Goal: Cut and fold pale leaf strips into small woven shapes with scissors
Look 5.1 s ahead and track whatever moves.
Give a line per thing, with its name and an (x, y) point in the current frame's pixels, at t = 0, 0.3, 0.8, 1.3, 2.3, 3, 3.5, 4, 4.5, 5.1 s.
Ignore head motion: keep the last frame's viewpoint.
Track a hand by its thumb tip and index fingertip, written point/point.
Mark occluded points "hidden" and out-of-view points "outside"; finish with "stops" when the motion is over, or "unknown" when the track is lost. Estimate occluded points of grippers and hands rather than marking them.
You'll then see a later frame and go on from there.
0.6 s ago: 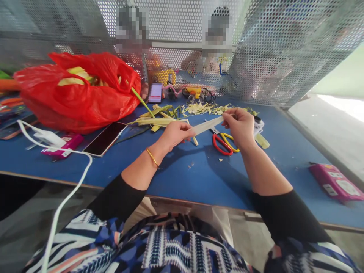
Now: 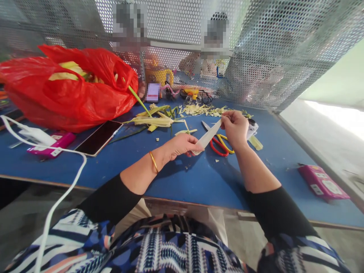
wide pale leaf strip: (208, 136) (210, 135) (209, 138) (193, 130) (176, 133) (176, 139) (177, 140) (173, 135) (177, 138) (187, 143)
red and yellow scissors: (218, 142) (218, 142) (218, 142) (215, 140) (218, 137) (215, 139) (214, 137) (216, 137) (221, 133) (236, 142)
left hand: (207, 150)/(201, 150) (206, 149)/(199, 150) (207, 142)/(215, 132) (198, 120)/(195, 125) (187, 116)/(186, 122) (193, 125)/(187, 131) (192, 123)/(188, 129) (184, 119)/(184, 120) (191, 124)/(187, 124) (195, 125)/(193, 127)
right hand: (223, 119)/(222, 118) (224, 119)/(223, 117) (221, 117)/(221, 116) (220, 142)/(219, 138) (214, 140)/(206, 140) (204, 143)/(201, 141) (202, 137)/(202, 140) (208, 138)/(211, 135) (220, 134)/(222, 134) (192, 124)/(196, 127)

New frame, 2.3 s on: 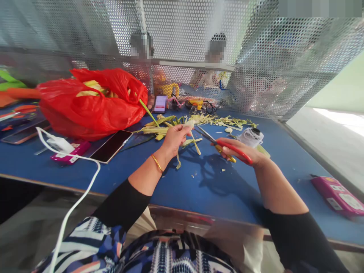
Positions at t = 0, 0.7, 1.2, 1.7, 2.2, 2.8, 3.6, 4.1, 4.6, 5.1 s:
wide pale leaf strip: (182, 142) (182, 148) (183, 148) (179, 144) (184, 147) (193, 151) (198, 151) (197, 149) (199, 149) (197, 146)
red and yellow scissors: (223, 146) (220, 148) (219, 146) (221, 146) (226, 142) (241, 151) stops
left hand: (193, 126)/(191, 131) (198, 134)/(192, 140) (198, 133)/(194, 138) (190, 129)/(190, 129) (197, 134)/(193, 134) (200, 135)/(198, 136) (200, 136)/(198, 138) (200, 135)/(198, 138) (207, 138)/(201, 140) (204, 140)/(200, 136)
right hand: (219, 149)/(211, 149) (209, 151)/(206, 150) (208, 146)/(207, 149) (214, 147)/(216, 144) (225, 143)/(227, 143) (197, 133)/(201, 137) (201, 133)/(206, 137) (201, 135)/(204, 138) (202, 133)/(206, 134) (206, 134)/(203, 133)

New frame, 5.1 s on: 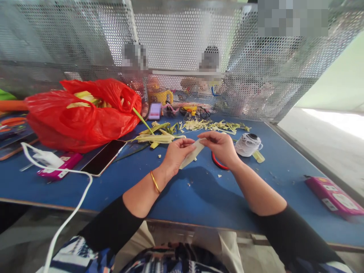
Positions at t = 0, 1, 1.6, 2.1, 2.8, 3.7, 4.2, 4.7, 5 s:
wide pale leaf strip: (192, 154) (205, 143) (220, 125) (192, 147) (192, 144) (196, 140) (191, 162) stops
left hand: (199, 147)/(194, 144) (203, 149)/(198, 154) (178, 131)/(174, 135) (195, 139)/(192, 145) (196, 147)/(195, 146) (187, 132)/(188, 139) (200, 141)/(195, 146) (196, 143)/(193, 148) (194, 144)/(193, 149)
right hand: (200, 141)/(197, 140) (217, 128)/(219, 122) (228, 125)/(234, 119) (194, 144)/(196, 141) (195, 143)/(199, 146) (205, 136)/(205, 139) (193, 145)/(199, 148) stops

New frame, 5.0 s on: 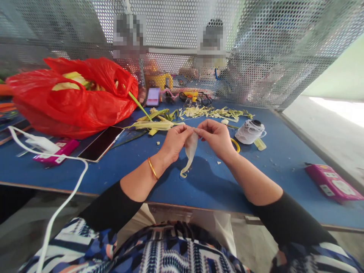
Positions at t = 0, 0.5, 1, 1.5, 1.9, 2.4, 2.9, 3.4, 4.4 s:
wide pale leaf strip: (191, 149) (188, 151) (178, 144) (184, 152) (185, 154) (195, 134) (197, 130) (200, 128) (190, 128)
left hand: (194, 129)/(193, 134) (191, 124)/(188, 131) (179, 121)/(178, 126) (192, 128)/(189, 133) (199, 130)/(193, 132) (203, 127)/(197, 133) (201, 134)/(195, 138) (202, 129)/(198, 141) (199, 126)/(193, 131)
right hand: (194, 129)/(198, 134) (194, 134)/(198, 137) (235, 123)/(230, 126) (229, 112)/(234, 110) (205, 120)/(206, 125) (197, 128)/(201, 132) (206, 123)/(201, 121) (209, 121)/(210, 124) (195, 134)/(192, 138)

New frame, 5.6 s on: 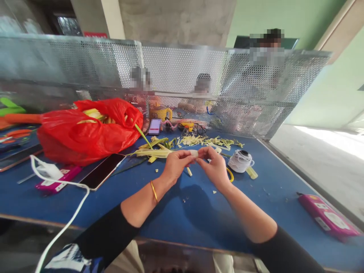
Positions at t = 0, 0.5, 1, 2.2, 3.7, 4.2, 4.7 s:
right hand: (197, 158)/(199, 155) (194, 157)/(198, 153) (194, 158)/(192, 160) (198, 157)/(199, 158) (196, 157)/(196, 160) (196, 157)/(197, 161) (197, 158)/(200, 155)

